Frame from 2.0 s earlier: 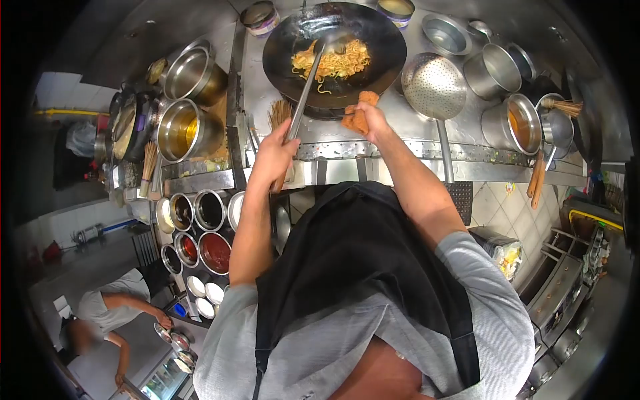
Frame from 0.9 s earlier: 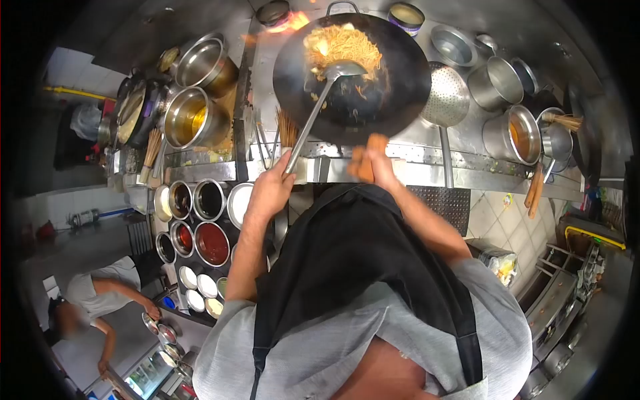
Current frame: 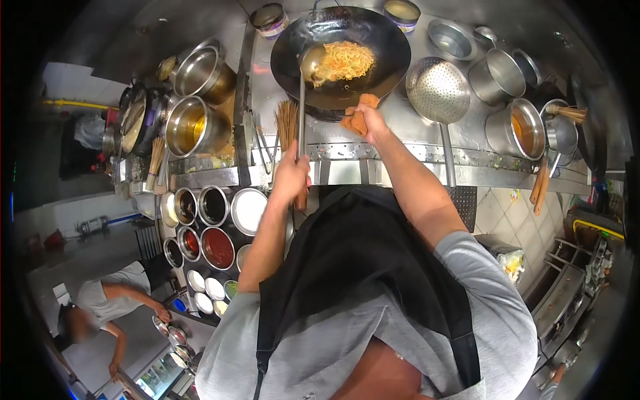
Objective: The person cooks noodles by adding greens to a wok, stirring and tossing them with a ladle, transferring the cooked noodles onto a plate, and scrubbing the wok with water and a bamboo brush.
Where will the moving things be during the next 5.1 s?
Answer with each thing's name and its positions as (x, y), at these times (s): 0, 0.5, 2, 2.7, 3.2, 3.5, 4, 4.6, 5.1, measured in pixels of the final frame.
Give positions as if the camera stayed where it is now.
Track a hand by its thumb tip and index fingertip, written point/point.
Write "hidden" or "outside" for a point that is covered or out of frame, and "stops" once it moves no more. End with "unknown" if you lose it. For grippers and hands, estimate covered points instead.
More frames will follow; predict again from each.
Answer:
black wok: (340, 60) (344, 72) (342, 64) (339, 61) (340, 65) (348, 92) (349, 95) (355, 75) (353, 97)
long steel ladle with wooden grip: (302, 118) (313, 115) (301, 129) (319, 98) (301, 137) (307, 132) (305, 132) (291, 134) (317, 161)
orange cloth: (359, 115) (364, 136) (362, 119) (360, 116) (354, 124) (369, 172) (375, 170) (383, 165) (387, 169)
stir-fried noodles with vegetables: (342, 61) (343, 61) (342, 67) (329, 61) (334, 73) (334, 60) (339, 65) (360, 62) (352, 99)
left hand: (307, 159)/(294, 141) (291, 171)/(287, 147) (267, 186)/(266, 159) (294, 141)/(294, 117) (273, 197)/(269, 174) (282, 202)/(276, 177) (279, 205)/(273, 177) (291, 190)/(286, 170) (305, 190)/(317, 179)
right hand: (355, 108)/(350, 107) (361, 130)/(355, 128) (358, 111)/(353, 110) (356, 108)/(351, 108) (351, 116)/(347, 115) (366, 167)/(358, 160) (372, 170)/(363, 165) (379, 164)/(380, 150) (380, 175)/(376, 166)

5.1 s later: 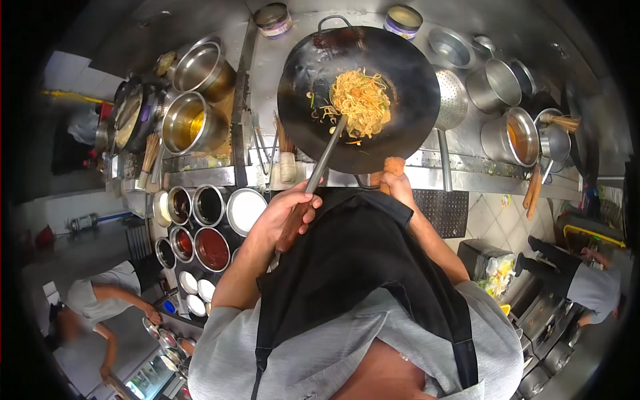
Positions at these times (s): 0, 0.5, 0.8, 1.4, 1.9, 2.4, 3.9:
black wok: (358, 100) (368, 95) (382, 101) (375, 152) (369, 320) (373, 396) outside
long steel ladle with wooden grip: (324, 162) (368, 170) (403, 169) (419, 257) (469, 362) (458, 392) (456, 374)
orange cloth: (389, 172) (416, 157) (430, 155) (446, 184) (457, 246) (415, 344) (386, 372)
stir-fried noodles with vegetables: (360, 102) (361, 102) (346, 60) (346, 163) (347, 320) (378, 388) (412, 365)
left hand: (312, 191)/(322, 180) (369, 196)/(367, 183) (421, 229)/(404, 200) (436, 279)/(417, 263) (493, 357)/(467, 352) (481, 382)/(464, 382) (484, 342)/(477, 357)
right hand: (382, 178)/(378, 169) (412, 157)/(402, 158) (426, 149)/(417, 150) (442, 182)/(433, 182) (454, 254)/(437, 254) (415, 350)/(404, 351) (386, 376)/(374, 383)

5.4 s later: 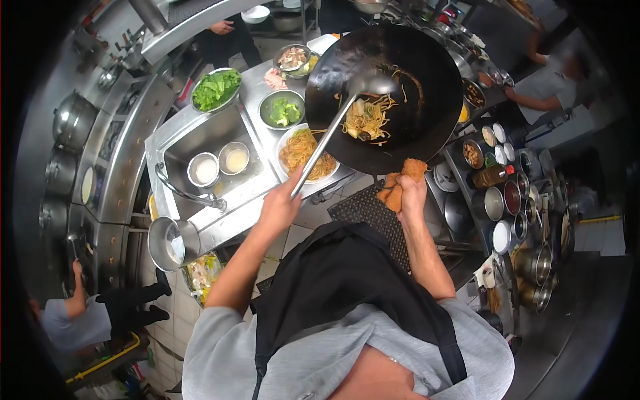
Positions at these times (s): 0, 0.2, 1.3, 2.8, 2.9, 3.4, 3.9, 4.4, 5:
black wok: (384, 99) (379, 96) (378, 104) (364, 92) (366, 92) (379, 92) (379, 92) (392, 95) (412, 116)
long steel ladle with wooden grip: (325, 140) (339, 121) (306, 163) (287, 175) (312, 171) (262, 184) (288, 177) (283, 175) (322, 169)
orange cloth: (400, 184) (399, 184) (395, 192) (387, 175) (389, 175) (396, 175) (398, 184) (403, 184) (421, 205)
left hand: (299, 196)/(300, 166) (329, 175)/(325, 145) (276, 217)/(279, 190) (262, 231)/(262, 203) (289, 226)/(288, 199) (226, 239)/(233, 215) (264, 225)/(266, 201) (246, 230)/(252, 206) (274, 227)/(281, 201)
right hand: (400, 176)/(402, 166) (398, 177)/(401, 165) (393, 186)/(397, 171) (386, 170)/(391, 159) (388, 170)/(391, 160) (397, 170)/(401, 158) (400, 177)/(404, 165) (403, 179)/(408, 167) (423, 198)/(427, 190)

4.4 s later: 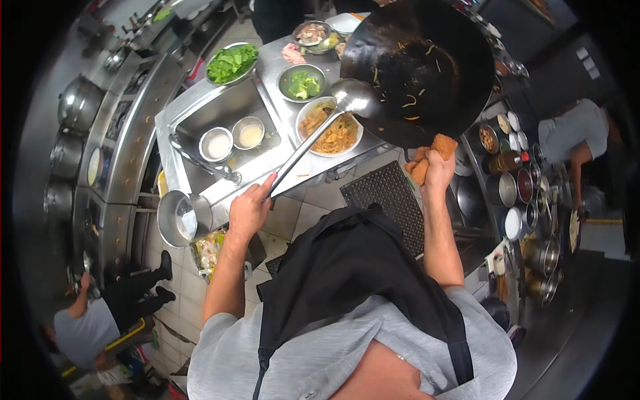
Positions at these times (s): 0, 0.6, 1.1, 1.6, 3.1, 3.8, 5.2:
black wok: (417, 72) (435, 94) (504, 236) (486, 315) (490, 323) stops
long steel ladle with wooden grip: (309, 143) (350, 137) (482, 193) (514, 239) (483, 368) (435, 389) (509, 339)
orange cloth: (429, 158) (446, 178) (487, 286) (480, 324) (434, 327) (376, 320) (424, 320)
left hand: (267, 200)/(275, 173) (297, 196)/(307, 168) (425, 210)/(439, 194) (480, 232)/(489, 229) (487, 356)/(486, 363) (435, 386)/(436, 384) (504, 316)/(508, 320)
right hand: (430, 152)/(434, 141) (449, 172)/(452, 165) (489, 283)/(486, 275) (476, 325)/(476, 318) (423, 327)/(419, 320) (356, 324)/(361, 313) (413, 319)/(410, 316)

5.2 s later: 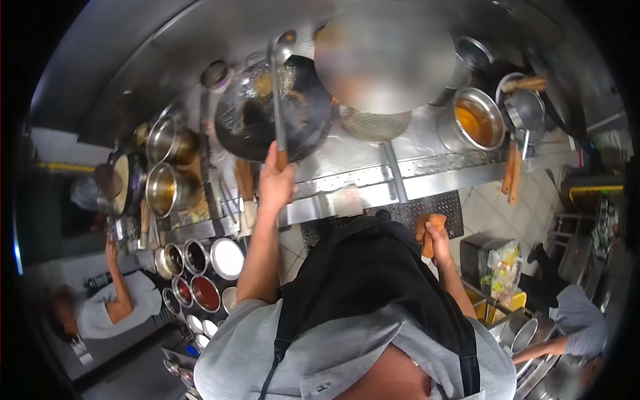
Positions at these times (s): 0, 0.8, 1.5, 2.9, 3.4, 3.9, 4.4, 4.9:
long steel ladle with wooden grip: (279, 108) (396, 69) (228, 183) (238, 176) (238, 159) (235, 177) (219, 169) (228, 166)
orange cloth: (429, 232) (453, 232) hidden (334, 195) stops
bamboo wok brush: (246, 192) (246, 192) (246, 192) (277, 108) (273, 78) (264, 87) (276, 96) (282, 102)
left hand: (292, 168)/(275, 145) (391, 80)/(391, 82) (227, 218)/(230, 206) (241, 204)/(240, 200) (248, 203)/(247, 188) (231, 212)/(244, 199) (202, 211)/(198, 209) (209, 219)/(206, 221)
right hand: (429, 223)/(425, 221) (452, 228)/(455, 219) (298, 204)/(303, 182) (295, 115)/(293, 96) (291, 94)/(299, 74) (281, 100)/(286, 80) (290, 107)/(295, 88) (300, 115)/(309, 98)

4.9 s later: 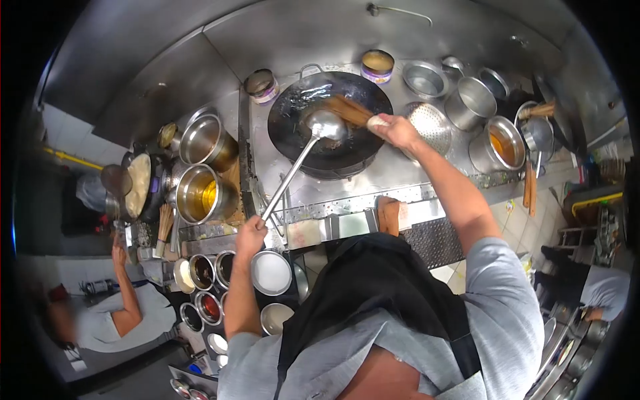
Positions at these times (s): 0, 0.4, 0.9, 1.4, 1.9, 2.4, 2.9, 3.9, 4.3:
long steel ladle with wooden grip: (293, 171) (324, 160) (492, 161) (504, 160) stops
bamboo wok brush: (357, 114) (425, 117) (553, 218) (541, 172) (356, 140) (346, 114) (358, 107) (332, 119) (283, 133)
left hand: (263, 227)/(259, 229) (323, 223)/(322, 228) (489, 187)/(485, 179) (510, 213)/(501, 181) (343, 159)/(339, 138) (340, 124)/(336, 111) (350, 124)/(344, 111) (325, 136)/(320, 124) (262, 144)/(272, 132)
right hand: (378, 128)/(383, 114) (427, 143)/(432, 130) (527, 245)/(532, 238) (490, 223)/(504, 203) (393, 182)/(398, 158) (341, 178)/(343, 173) (346, 174)/(345, 174) stops

